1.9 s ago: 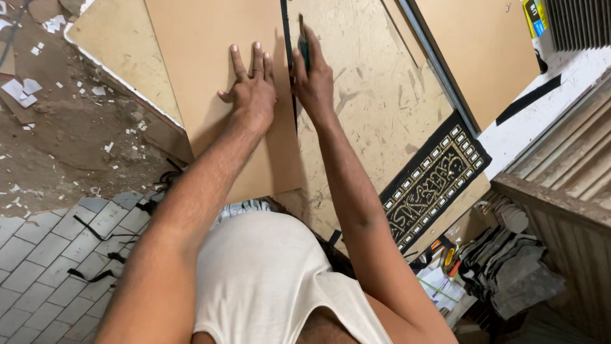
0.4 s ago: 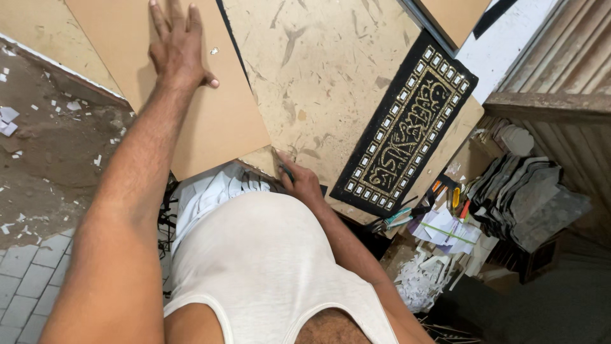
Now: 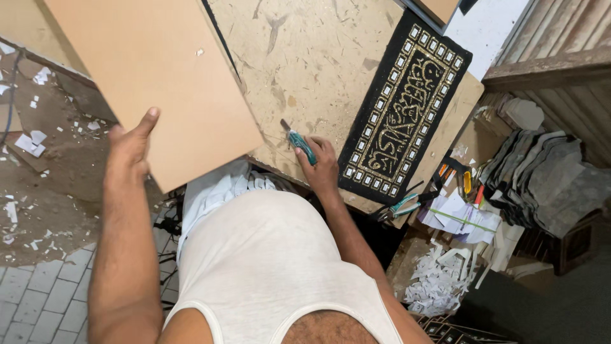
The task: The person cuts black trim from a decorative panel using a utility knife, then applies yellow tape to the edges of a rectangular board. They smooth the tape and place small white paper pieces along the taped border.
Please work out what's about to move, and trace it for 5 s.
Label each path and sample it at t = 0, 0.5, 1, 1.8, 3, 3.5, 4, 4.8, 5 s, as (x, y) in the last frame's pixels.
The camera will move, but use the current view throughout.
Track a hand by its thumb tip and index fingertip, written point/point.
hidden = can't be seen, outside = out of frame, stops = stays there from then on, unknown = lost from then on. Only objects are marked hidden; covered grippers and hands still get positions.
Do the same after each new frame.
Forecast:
black and gold calligraphy panel with brown backing: (158, 72) (300, 89) (381, 152) outside stops
black and gold calligraphy panel with brown backing: (406, 110) (406, 110) (406, 110) (374, 102) (152, 30) (150, 43) (150, 54) (157, 53) (160, 54)
teal utility knife: (301, 145) (296, 142) (296, 142) (296, 142) (287, 134) (308, 120) (290, 62) (290, 81) (278, 118)
left hand: (158, 110)/(145, 111) (166, 112)/(179, 95) (345, 106)/(362, 109) (336, 202)/(355, 175) outside (201, 57)/(205, 20) (238, 96)/(273, 38) (244, 97)/(281, 40) (246, 99)/(282, 43)
right hand: (297, 149)/(307, 135) (380, 149)/(353, 115) (373, 270)/(368, 254) outside/(412, 337) (287, 154)/(298, 138) (299, 122)/(308, 115) (285, 65)/(299, 54) (283, 82)/(297, 68) (272, 120)/(285, 106)

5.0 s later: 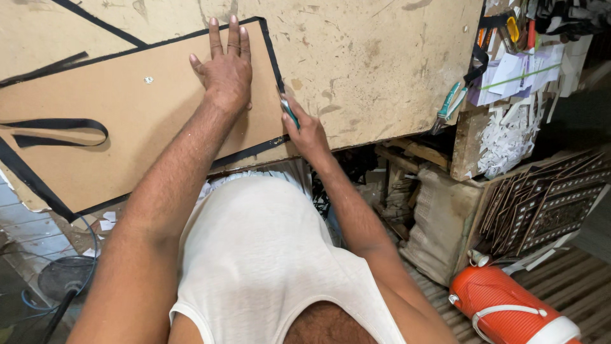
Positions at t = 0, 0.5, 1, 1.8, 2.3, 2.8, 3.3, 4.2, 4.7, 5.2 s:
black and gold calligraphy panel with brown backing: (143, 115) (149, 112) (145, 111) (148, 109) (150, 108) (171, 165) (161, 151) (156, 129) stops
teal utility knife: (289, 111) (316, 157) (277, 45) (295, 120) (322, 130) (362, 101) (400, 63) (116, 54) (68, 41) (74, 40)
black trim strip: (72, 124) (72, 124) (72, 124) (72, 124) (72, 124) (159, 193) (151, 159) (199, 178) stops
left hand: (248, 110)/(241, 30) (252, 109)/(243, 28) (250, 108)/(234, 27) (251, 106)/(234, 24) (221, 84)/(162, 27) (130, 149)/(110, 156) (110, 186)/(114, 187) (224, 118)/(144, 95) (209, 122)/(149, 96) (211, 125)/(151, 97)
right hand: (285, 116)/(286, 94) (310, 158)/(313, 143) (272, 49)/(277, 19) (291, 120)/(289, 98) (322, 133)/(331, 117) (354, 107)/(363, 88) (394, 67)/(389, 51) (116, 61)/(78, 33) (52, 46)/(38, 35) (56, 42)/(48, 35)

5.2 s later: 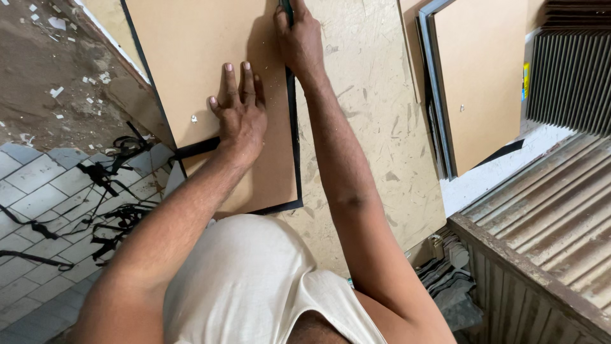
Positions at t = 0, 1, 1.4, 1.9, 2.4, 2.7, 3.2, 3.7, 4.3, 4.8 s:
black and gold calligraphy panel with brown backing: (220, 81) (223, 102) (241, 120) (228, 131) (144, 205) (129, 236) outside (11, 133) (239, 103) (232, 98)
teal utility knife: (285, 11) (297, 135) (301, 236) (319, 196) (329, 226) (311, 198) (383, 205) (279, 284) (334, 232) (355, 145)
black trim strip: (196, 148) (196, 148) (196, 148) (184, 169) (52, 325) outside outside (72, 242) hidden hidden
black trim strip: (292, 115) (292, 115) (292, 115) (292, 115) (292, 115) (286, 163) (312, 147) (214, 249) hidden hidden
left hand: (250, 134)/(254, 76) (262, 141)/(252, 68) (262, 133)/(250, 71) (200, 160)/(174, 146) (78, 300)/(68, 286) (51, 334)/(44, 327) outside (52, 222)/(23, 210) (228, 203)/(220, 189) (297, 164)/(339, 123)
right hand: outside (295, 139)/(294, 112) (301, 234)/(303, 216) (309, 197)/(314, 190) (302, 238)/(337, 195) (294, 205)/(301, 201) (375, 192)/(374, 194) (274, 302)/(256, 278) (332, 232)/(342, 216) (351, 147)/(367, 136)

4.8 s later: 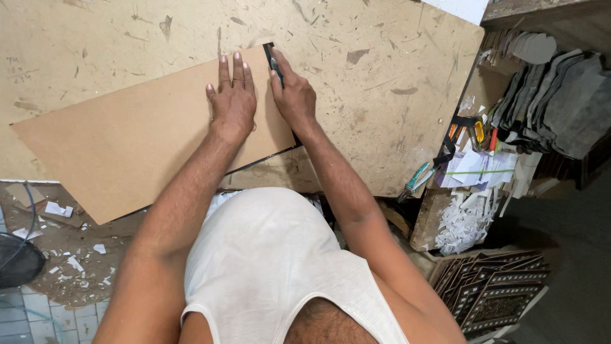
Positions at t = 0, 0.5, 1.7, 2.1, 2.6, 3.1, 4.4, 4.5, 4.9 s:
black and gold calligraphy panel with brown backing: (158, 134) (159, 133) (177, 124) (183, 165) (168, 138) (152, 136) (136, 127) (137, 127) (145, 131)
teal utility knife: (275, 67) (274, 71) (366, 158) (380, 155) (337, 151) (386, 123) (81, 34) (81, 35) (156, 79)
short black trim strip: (270, 55) (270, 55) (340, 131) (364, 138) (361, 157) stops
left hand: (252, 129)/(243, 64) (249, 124)/(244, 66) (166, 127)/(122, 89) (158, 163)/(137, 149) (115, 177)/(119, 175) (160, 175)/(130, 184) (154, 144)/(143, 92) (157, 144)/(146, 93) (203, 138)/(144, 87)
right hand: (273, 73)/(276, 47) (269, 72)/(268, 45) (356, 160)/(360, 163) (369, 157)/(374, 147) (327, 164)/(327, 151) (370, 127)/(379, 125) (54, 35)/(42, 15) (54, 36)/(46, 19) (148, 84)/(117, 59)

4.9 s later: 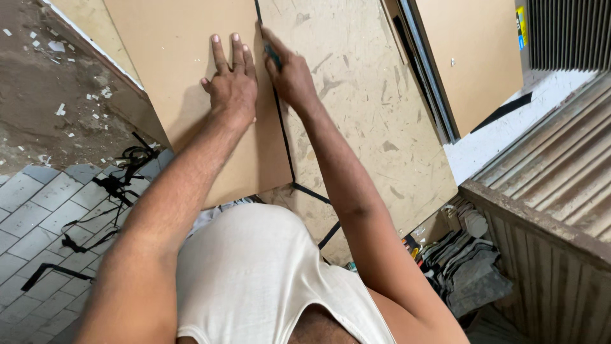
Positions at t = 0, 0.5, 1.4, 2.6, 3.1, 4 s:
black and gold calligraphy panel with brown backing: (200, 72) (206, 97) (199, 22) outside outside outside
teal utility knife: (272, 55) (304, 225) (333, 239) outside outside outside
short black trim strip: (329, 235) (329, 235) (365, 223) hidden hidden hidden
left hand: (246, 119)/(242, 46) (252, 119)/(242, 44) outside (381, 341)/outside outside outside
right hand: (262, 53)/(261, 18) (300, 224)/(302, 203) (326, 240)/(332, 245) outside/(233, 342) outside outside

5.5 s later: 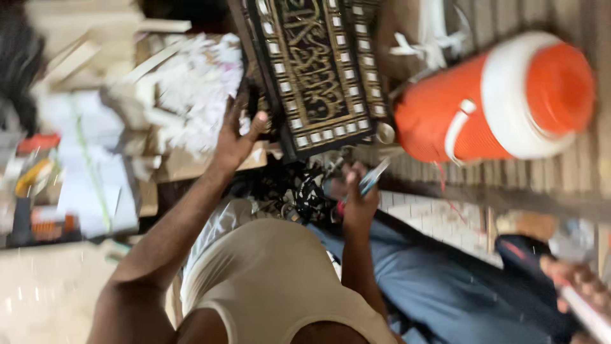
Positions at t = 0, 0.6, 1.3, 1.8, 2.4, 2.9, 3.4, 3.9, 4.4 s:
teal utility knife: (366, 183) (274, 236) (86, 329) outside (88, 315) stops
left hand: (265, 119)/(243, 95) (195, 310)/(178, 306) outside outside outside outside outside outside outside
right hand: (353, 177)/(358, 168) (265, 238)/(256, 217) (109, 342)/outside outside (114, 324)/(84, 333) (42, 243)/(18, 229) outside outside outside

